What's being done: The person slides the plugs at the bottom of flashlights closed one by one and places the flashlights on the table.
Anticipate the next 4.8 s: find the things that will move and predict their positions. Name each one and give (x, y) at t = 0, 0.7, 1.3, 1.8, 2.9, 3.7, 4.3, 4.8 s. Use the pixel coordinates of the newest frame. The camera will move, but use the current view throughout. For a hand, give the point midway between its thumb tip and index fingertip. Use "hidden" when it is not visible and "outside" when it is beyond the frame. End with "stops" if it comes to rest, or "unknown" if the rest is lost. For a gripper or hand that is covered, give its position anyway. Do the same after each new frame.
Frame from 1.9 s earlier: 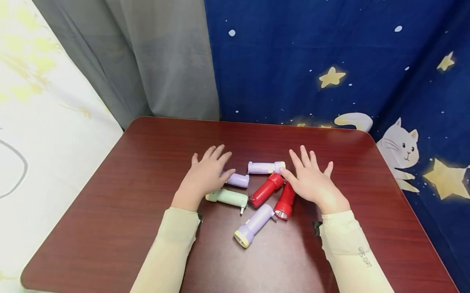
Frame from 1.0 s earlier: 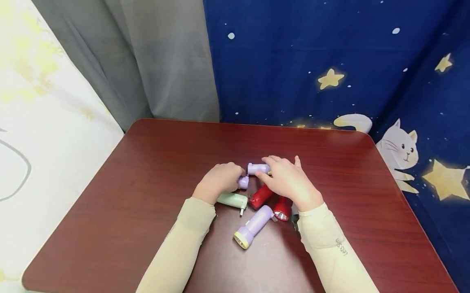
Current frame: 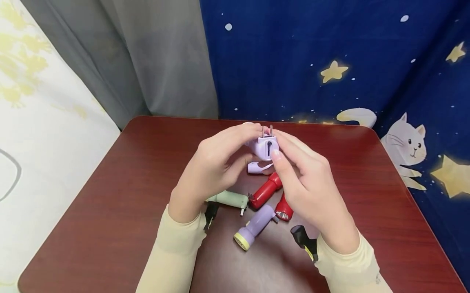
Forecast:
purple flashlight: (262, 144) (266, 152) (266, 157) (268, 161) (265, 151) (267, 154) (264, 155) (262, 155)
left hand: (256, 145) (263, 155) (271, 165) (273, 168) (268, 161) (267, 149) (265, 144) (262, 146)
right hand: (267, 143) (272, 149) (272, 153) (271, 157) (270, 155) (275, 144) (272, 146) (267, 148)

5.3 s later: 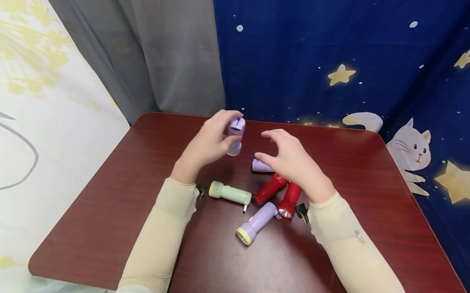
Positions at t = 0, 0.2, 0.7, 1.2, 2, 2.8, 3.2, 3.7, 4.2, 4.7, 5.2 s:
purple flashlight: (236, 136) (222, 133) (184, 127) (177, 128) stops
purple flashlight: (266, 166) (266, 166) (266, 166) (266, 166) (266, 163) (258, 143) (266, 140) (276, 158) (271, 162) (261, 158) (261, 163)
left hand: (236, 126) (219, 124) (179, 118) (171, 119) (168, 119) (211, 113) (263, 140) (273, 157) (272, 165) stops
right hand: (256, 144) (251, 146) (250, 162) (253, 167) (255, 163) (249, 142) (266, 132) (279, 153) (273, 159) (268, 163) (270, 171)

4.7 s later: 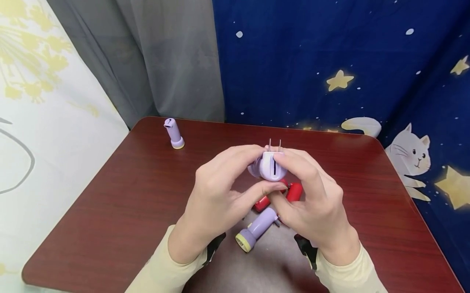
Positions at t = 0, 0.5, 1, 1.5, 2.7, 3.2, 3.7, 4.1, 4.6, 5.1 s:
left hand: (270, 171) (272, 172) (275, 172) (272, 171) (266, 170) (266, 172) (263, 167) (264, 164) (262, 167) (260, 163)
right hand: (269, 169) (271, 176) (275, 180) (276, 181) (269, 168) (271, 174) (265, 163) (267, 161) (265, 161) (262, 162)

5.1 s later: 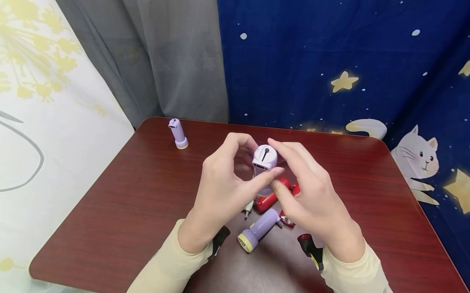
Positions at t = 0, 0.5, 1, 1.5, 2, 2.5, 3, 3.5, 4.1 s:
purple flashlight: (264, 165) (264, 165) (260, 164) (227, 134) (208, 135) (209, 138) stops
left hand: (264, 162) (267, 160) (262, 154) (224, 120) (205, 123) (205, 126) (202, 126) stops
right hand: (265, 161) (265, 160) (264, 159) (257, 176) (247, 220) (251, 234) (253, 241) (252, 241) (250, 243)

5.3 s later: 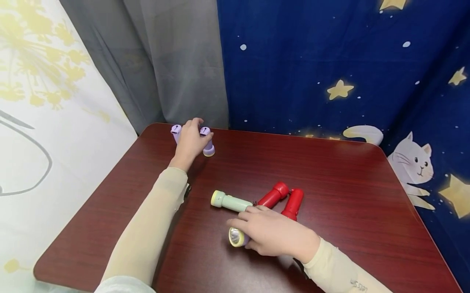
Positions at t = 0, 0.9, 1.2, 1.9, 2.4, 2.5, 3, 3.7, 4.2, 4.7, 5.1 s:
purple flashlight: (250, 229) (276, 159) (286, 147) (269, 149) (267, 147) (264, 147) (268, 155) (268, 158) (273, 162) (275, 166) (275, 168)
left hand: (202, 128) (235, 133) (257, 154) (269, 143) (269, 146) (267, 145) (268, 154) (269, 157) (277, 162) (279, 164) (279, 166)
right hand: (235, 235) (284, 163) (294, 154) (267, 171) (264, 175) (267, 174) (271, 154) (268, 157) (274, 157) (276, 159) (276, 160)

